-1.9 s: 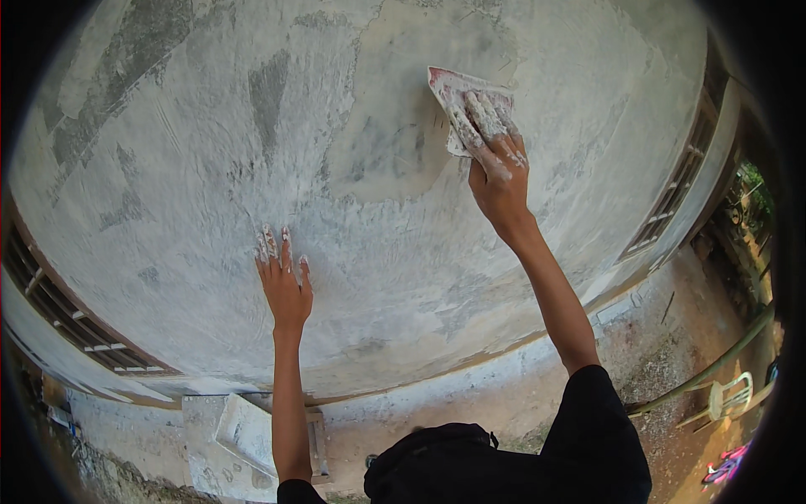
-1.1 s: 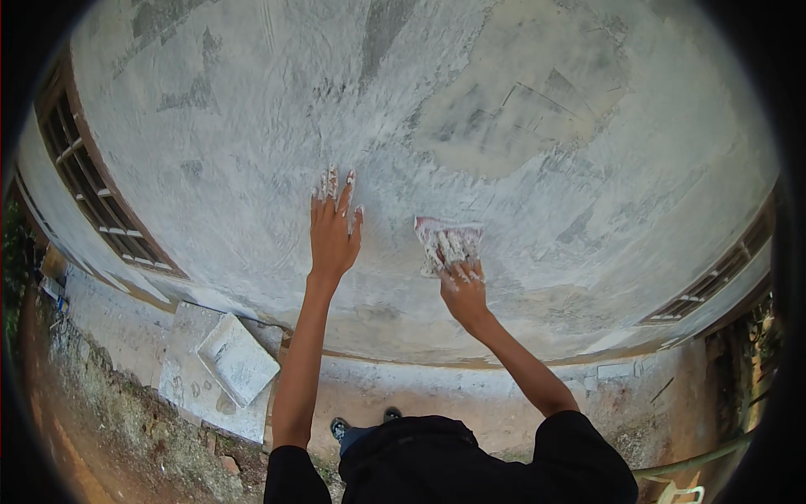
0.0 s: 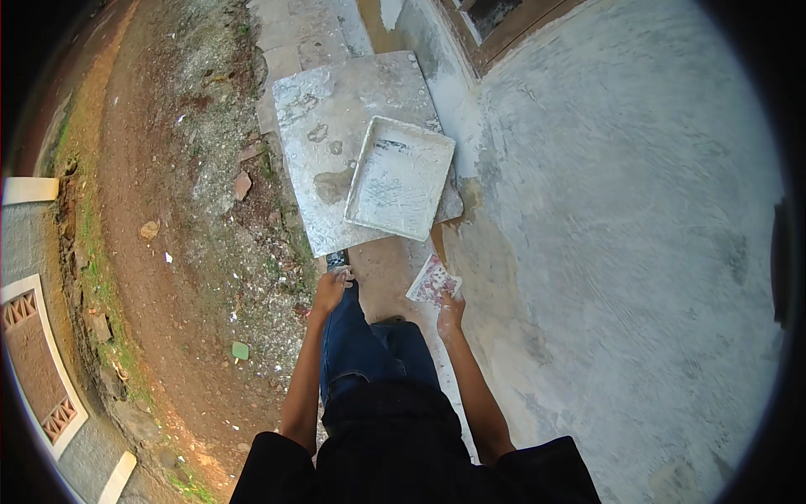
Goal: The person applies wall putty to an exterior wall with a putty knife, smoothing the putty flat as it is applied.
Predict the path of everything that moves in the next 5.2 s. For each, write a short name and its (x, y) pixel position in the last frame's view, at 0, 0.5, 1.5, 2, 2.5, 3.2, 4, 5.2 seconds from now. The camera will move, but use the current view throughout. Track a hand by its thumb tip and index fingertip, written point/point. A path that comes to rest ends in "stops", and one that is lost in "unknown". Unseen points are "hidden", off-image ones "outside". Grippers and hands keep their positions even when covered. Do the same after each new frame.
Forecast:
red putty knife smeared with white putty: (433, 282) (380, 206) (366, 208) (366, 209) (367, 207) (366, 206) (391, 188) (396, 210)
left hand: (343, 273)/(349, 267) (337, 214)/(336, 210) (339, 220)/(336, 217) (337, 220)/(335, 218) (338, 221)/(336, 219) (336, 220)/(334, 219) (331, 225)/(334, 218) (340, 221)/(340, 215)
right hand: (439, 290)/(442, 279) (384, 213)/(388, 206) (372, 213)/(377, 207) (372, 215)/(374, 210) (372, 212)/(376, 208) (371, 211)/(372, 207) (394, 196)/(393, 191) (405, 217)/(403, 214)

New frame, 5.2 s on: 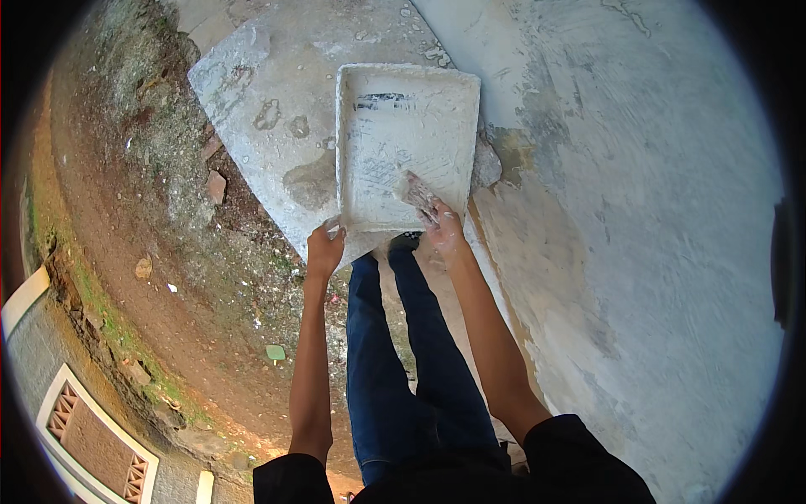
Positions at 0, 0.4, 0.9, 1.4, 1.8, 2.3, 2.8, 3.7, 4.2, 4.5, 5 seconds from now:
red putty knife smeared with white putty: (414, 192) (473, 206) (634, 341) (640, 452) (620, 466) (570, 464) (534, 463) (537, 455) (566, 471) (599, 500) outside
left hand: (341, 230)/(339, 219) (341, 246)/(343, 231) (406, 255)/(416, 246) (614, 340)/(623, 328) (640, 411)/(648, 401) (615, 437)/(619, 429) (616, 441)/(618, 436) (611, 462)/(612, 461) (621, 482)/(624, 483) (633, 495)/(638, 496) outside
right hand: (429, 199)/(425, 194) (474, 217)/(472, 212) (619, 367)/(627, 357) (626, 463)/(633, 457) (610, 472)/(616, 469) (561, 470)/(564, 467) (525, 468)/(529, 467) (530, 459)/(534, 457) (560, 476)/(565, 472) (592, 503)/(597, 500) outside

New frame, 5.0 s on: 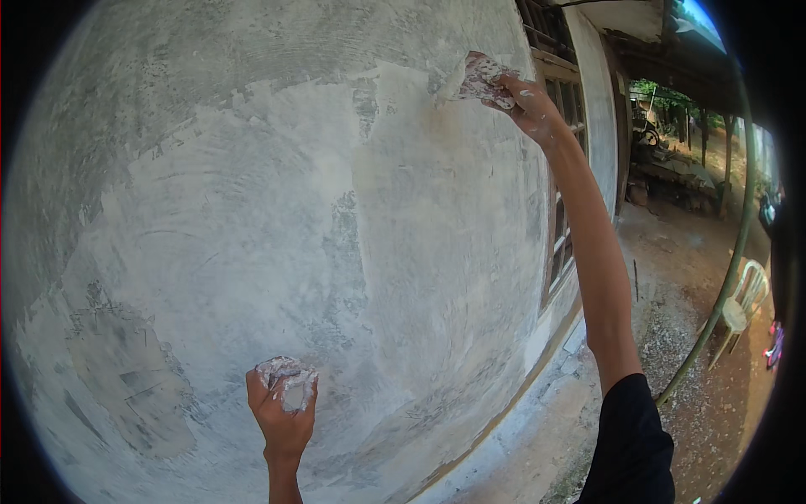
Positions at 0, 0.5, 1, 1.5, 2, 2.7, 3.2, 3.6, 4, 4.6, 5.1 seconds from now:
red putty knife smeared with white putty: (482, 79) (462, 61) (372, 56) (450, 63) (333, 93) (403, 82) (440, 46) (393, 108) (409, 122) (395, 33) (395, 101)
left hand: (309, 381)/(304, 372) (307, 396)/(291, 392) (305, 397)/(287, 390) (309, 409)/(289, 402) (303, 411)/(286, 408) (301, 393)/(294, 383) (321, 370)/(321, 356) (335, 377)/(334, 362) (344, 378)/(342, 364) (338, 382)/(337, 370) (294, 260)/(263, 226)
right hand: (502, 80)/(491, 80) (460, 54)/(467, 58) (362, 87)/(365, 89) (455, 79)/(463, 79) (344, 128)/(351, 129) (411, 115)/(412, 112) (448, 68)/(439, 57) (420, 130)/(404, 116) (444, 130)/(430, 120) (429, 26)/(409, 15) (423, 123)/(409, 114)

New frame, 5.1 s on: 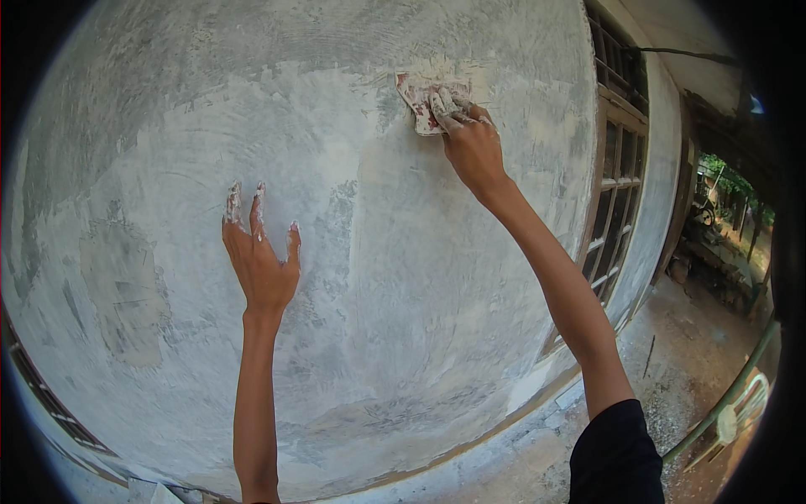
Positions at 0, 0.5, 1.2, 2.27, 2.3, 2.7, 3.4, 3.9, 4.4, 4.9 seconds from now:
red putty knife smeared with white putty: (429, 100) (443, 93) (464, 28) (483, 41) (491, 31) (450, 82) (426, 77) (400, 84) (538, 79) (326, 84)
left hand: (286, 228)/(263, 189) (282, 197)/(256, 162) (289, 204)/(262, 167) stops
right hand: (453, 129)/(442, 116) (479, 94)/(473, 84) (495, 47)/(488, 33) (510, 36)/(505, 25) (515, 31)/(510, 21) (463, 113)/(463, 111) (433, 108)/(436, 112) (423, 90)/(429, 87) (540, 97)/(542, 98) (347, 109)/(357, 107)

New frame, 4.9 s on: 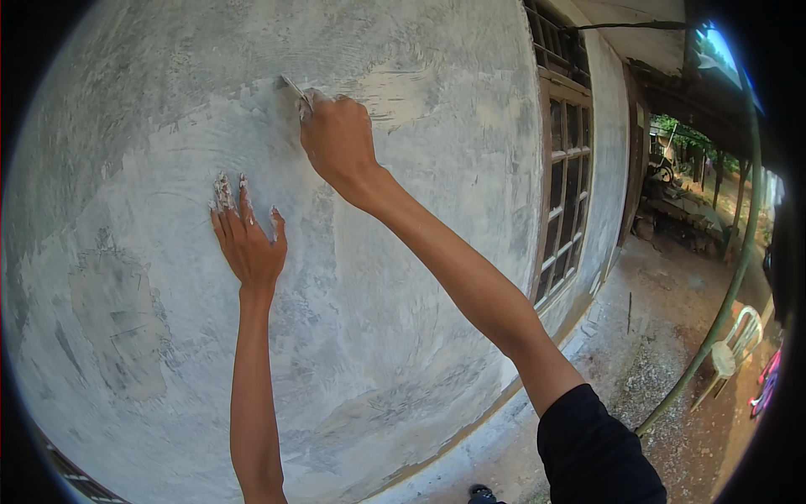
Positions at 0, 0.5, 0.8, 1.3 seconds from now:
red putty knife smeared with white putty: (300, 97) (452, 84) (423, 69) (374, 49)
right hand: (320, 117)/(329, 115) (466, 92)/(469, 93) (435, 89)/(442, 93) (384, 78)/(391, 79)

